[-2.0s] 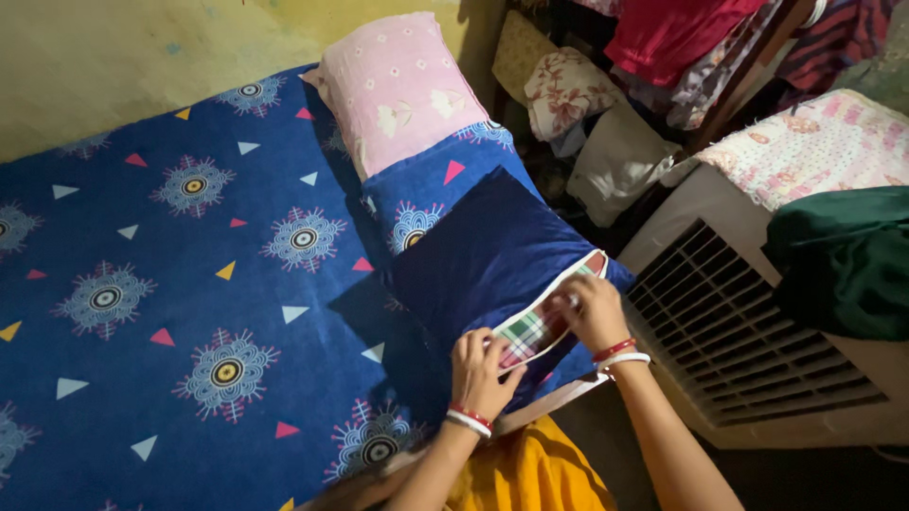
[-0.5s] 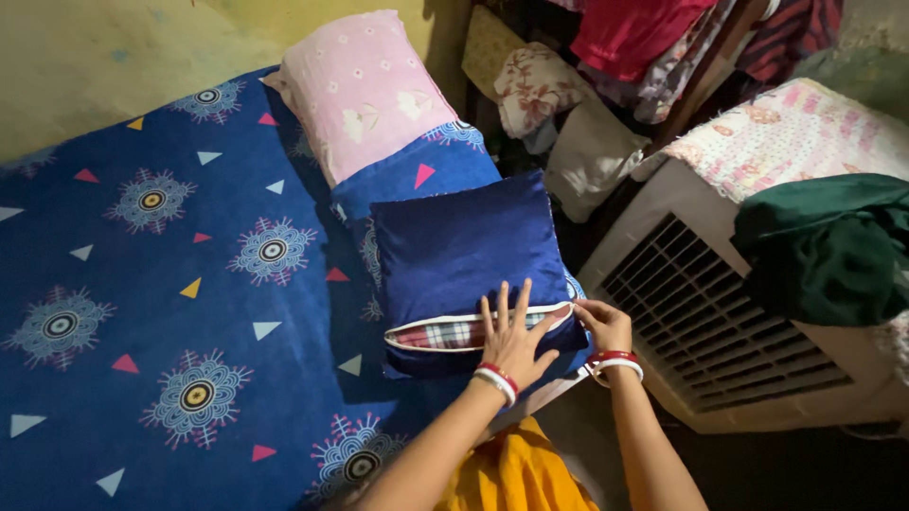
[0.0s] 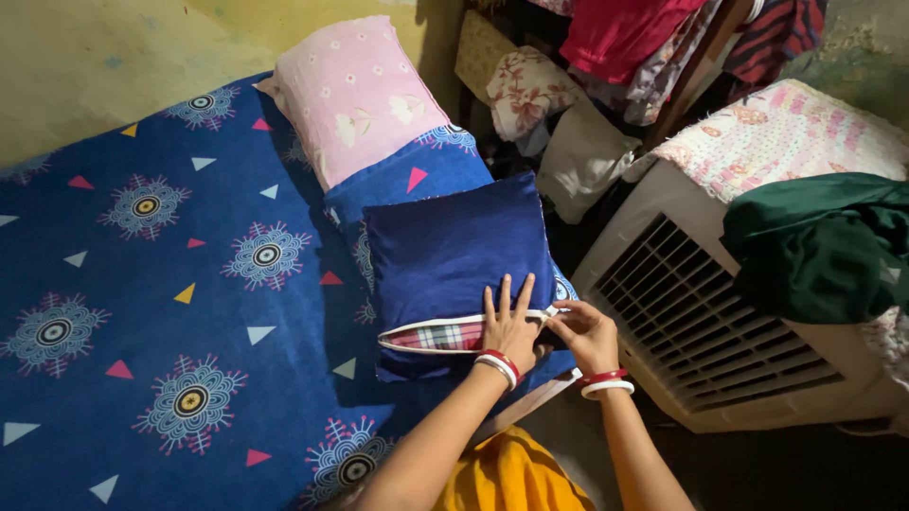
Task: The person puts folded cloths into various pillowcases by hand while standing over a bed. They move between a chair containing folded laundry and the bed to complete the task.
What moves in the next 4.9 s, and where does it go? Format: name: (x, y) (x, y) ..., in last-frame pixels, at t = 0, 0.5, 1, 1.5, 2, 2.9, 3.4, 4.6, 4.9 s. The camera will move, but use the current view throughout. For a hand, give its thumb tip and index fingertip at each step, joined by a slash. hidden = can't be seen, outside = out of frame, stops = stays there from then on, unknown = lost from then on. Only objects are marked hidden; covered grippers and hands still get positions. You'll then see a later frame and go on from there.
navy and purple patterned cushion: (460, 275) (457, 277) (453, 275) (439, 278) (443, 275) (468, 251) (457, 313) (406, 316) (318, 263)
left hand: (544, 348)/(545, 317) (538, 316)/(538, 312) (516, 310)/(511, 313) (416, 326)/(412, 327) (368, 335)/(362, 335) (387, 316)/(333, 292) (408, 366)/(402, 358) (387, 395)/(372, 365) (326, 353)/(313, 331)
right hand: (550, 321)/(555, 305) (553, 313)/(553, 304) (548, 307)/(546, 305) (549, 303)/(548, 300) (547, 300)/(550, 296) (552, 276)/(553, 263) (539, 298)/(559, 270) (491, 283)/(493, 284) (404, 257)/(404, 257)

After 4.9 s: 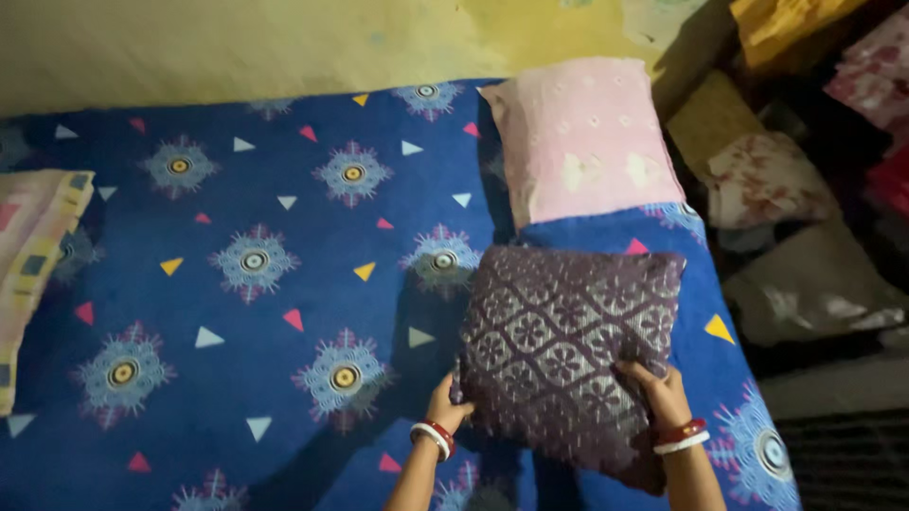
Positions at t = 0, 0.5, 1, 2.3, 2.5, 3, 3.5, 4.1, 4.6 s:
navy and purple patterned cushion: (565, 358) (522, 130) (513, 112) (541, 167) stops
left hand: (476, 404)/(468, 370) (493, 295)/(463, 260) (489, 285)/(462, 250) (678, 495)/(685, 498) outside outside outside outside outside
right hand: (625, 367)/(620, 362) (524, 143)/(538, 133) (498, 129)/(539, 114) outside outside outside outside outside outside

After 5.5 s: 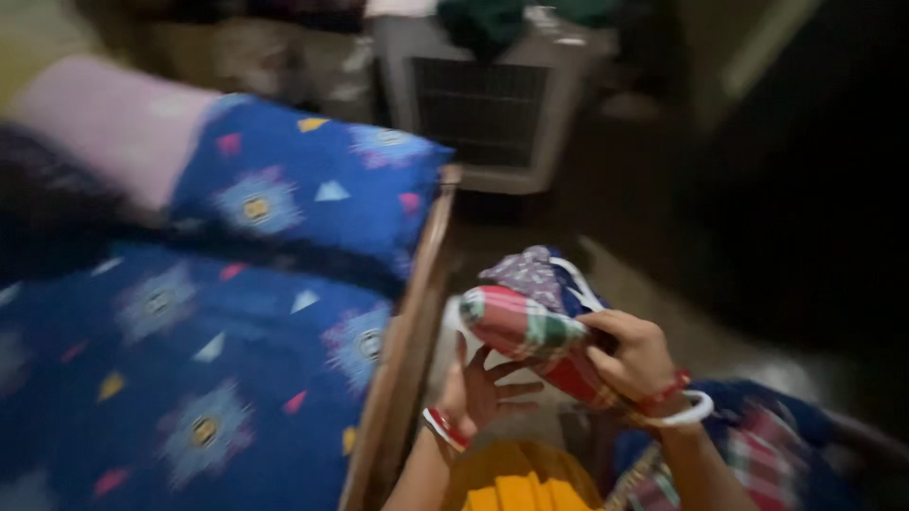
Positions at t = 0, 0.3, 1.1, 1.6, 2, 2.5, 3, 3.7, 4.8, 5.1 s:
navy and purple zippered cushion cover: (547, 284) (315, 314) (215, 410) (198, 381) (235, 277) (329, 192) (230, 53) (302, 170) (251, 135) (251, 135)
red and green plaid cushion insert: (528, 338) (283, 385) (307, 435) (273, 406) (273, 406) (273, 406) (273, 406) (273, 406) (273, 380) (268, 367)
left hand: (455, 333)/(505, 336) (250, 411)/(298, 364) (237, 459)/(187, 490) (178, 478)/(156, 489) (166, 367)/(128, 383) (243, 277)/(220, 289) (122, 124)/(101, 110) (329, 294)/(320, 287) (196, 461)/(179, 480) (162, 409)/(153, 401)
right hand: (589, 343)/(580, 317) (358, 369)/(341, 358) (333, 329)/(337, 306) (345, 300)/(348, 300) (388, 165)/(380, 170) (430, 115)/(424, 107) outside (415, 160)/(403, 148) (330, 330)/(317, 328) (342, 291)/(340, 294)

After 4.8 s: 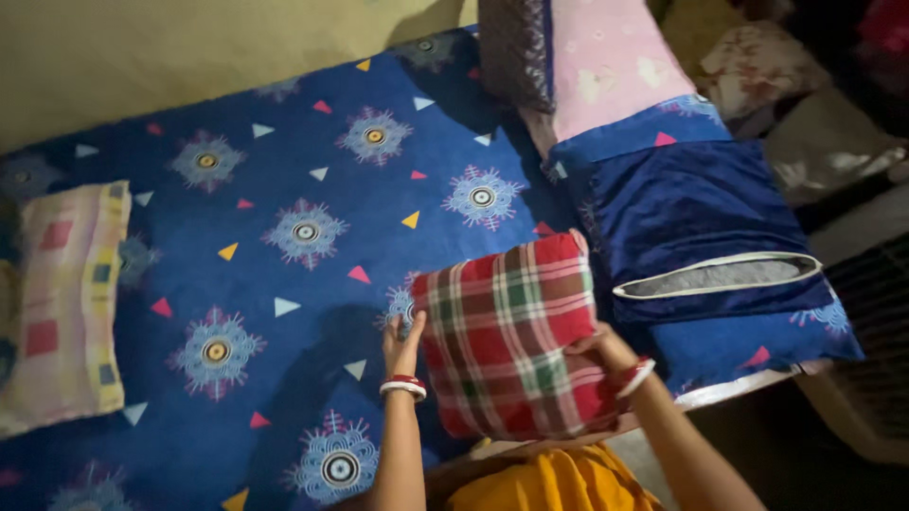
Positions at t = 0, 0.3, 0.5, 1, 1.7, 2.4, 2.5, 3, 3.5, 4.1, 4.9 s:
navy and purple zippered cushion cover: (699, 230) (699, 230) (699, 230) (699, 230) (699, 230) (699, 230) (699, 230) (699, 230) (690, 177) (678, 159) (693, 170)
red and green plaid cushion insert: (514, 338) (537, 342) (556, 332) (748, 284) (781, 259) (761, 271) (770, 275) (778, 306) (781, 288) (798, 262) (763, 277)
left hand: (420, 318)/(400, 314) (455, 282)/(449, 264) (466, 266)/(472, 253) (565, 221)/(566, 235) (717, 287)/(700, 247) (698, 300)/(654, 280) (704, 295)/(660, 271) (700, 297)/(626, 258) (704, 228)/(707, 229) (737, 191)/(731, 182) (620, 217)/(616, 205)
right hand: (575, 346)/(567, 332) (630, 342)/(622, 339) (636, 345)/(634, 341) (872, 281)/(873, 283) (698, 248)/(704, 210) (827, 259)/(834, 263) (843, 281)/(843, 281) (826, 318)/(850, 286) (775, 255)/(835, 208) (777, 253)/(826, 212) (818, 239)/(822, 219)

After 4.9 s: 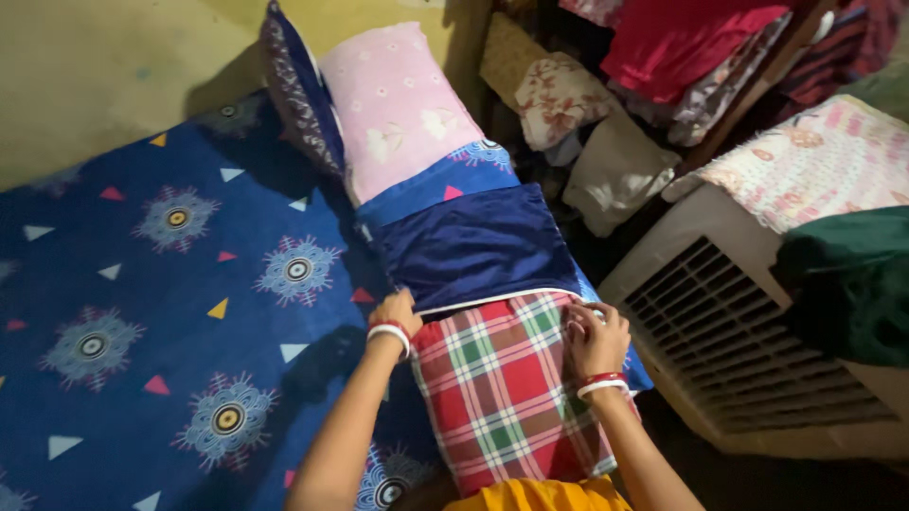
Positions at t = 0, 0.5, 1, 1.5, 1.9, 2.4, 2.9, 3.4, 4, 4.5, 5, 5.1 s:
navy and purple zippered cushion cover: (476, 250) (474, 258) (476, 266) (467, 256) (463, 256) (482, 254) (499, 258) (485, 266) (481, 263) (477, 258) (470, 262) (482, 266)
red and green plaid cushion insert: (511, 390) (531, 387) (537, 392) (518, 390) (521, 386) (510, 387) (544, 375) (548, 375) (537, 368) (543, 350) (539, 361) (547, 359)
left hand: (413, 314)/(410, 299) (414, 330)/(410, 319) (429, 351)/(425, 341) (460, 312)/(459, 307) (510, 298)/(527, 274) (574, 299)/(575, 297) (427, 331)/(414, 318) (436, 351)/(425, 342) (441, 348)/(427, 333) (449, 377)/(447, 378) (458, 344)/(459, 332) (471, 365)/(475, 353)
right hand: (571, 324)/(569, 304) (434, 446)/(437, 415) (447, 411)/(443, 390) (569, 373)/(607, 342) (570, 348)/(576, 339) (580, 308)/(588, 297) (451, 421)/(437, 404) (452, 396)/(463, 377) (515, 420)/(490, 387) (530, 384)/(513, 359) (504, 415)/(474, 379) (501, 403)/(472, 372)

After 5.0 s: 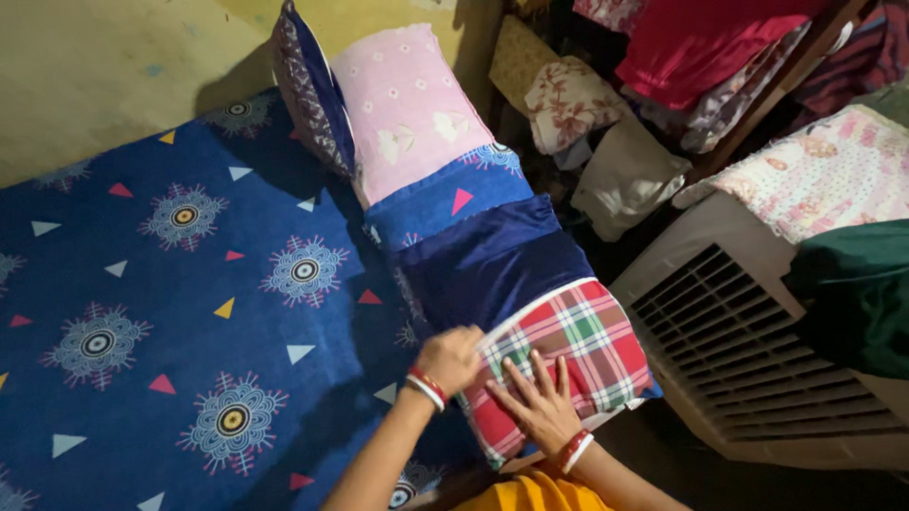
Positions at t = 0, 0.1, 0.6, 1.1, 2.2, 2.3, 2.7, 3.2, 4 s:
navy and purple zippered cushion cover: (490, 265) (502, 270) (469, 261) (491, 267) (525, 257) (513, 266) (509, 285) (492, 264) (507, 283)
red and green plaid cushion insert: (554, 366) (563, 365) (546, 369) (518, 393) (569, 325) (574, 322) (572, 335) (575, 328) hidden
left hand: (474, 347)/(476, 335) (486, 368)/(491, 357) (566, 277)/(578, 264) (605, 319)/(598, 318) (471, 344)/(463, 348) (492, 368)/(480, 380) (477, 383)/(460, 363) (546, 324)/(549, 282) (599, 327)/(611, 305)
right hand: (517, 419)/(489, 382) (515, 407)/(488, 376) (613, 377)/(627, 374) (563, 353)/(569, 349) (549, 341)/(529, 331) (546, 338)/(527, 329) (539, 349)/(530, 343) (555, 339)/(563, 324) (560, 328)/(564, 319)

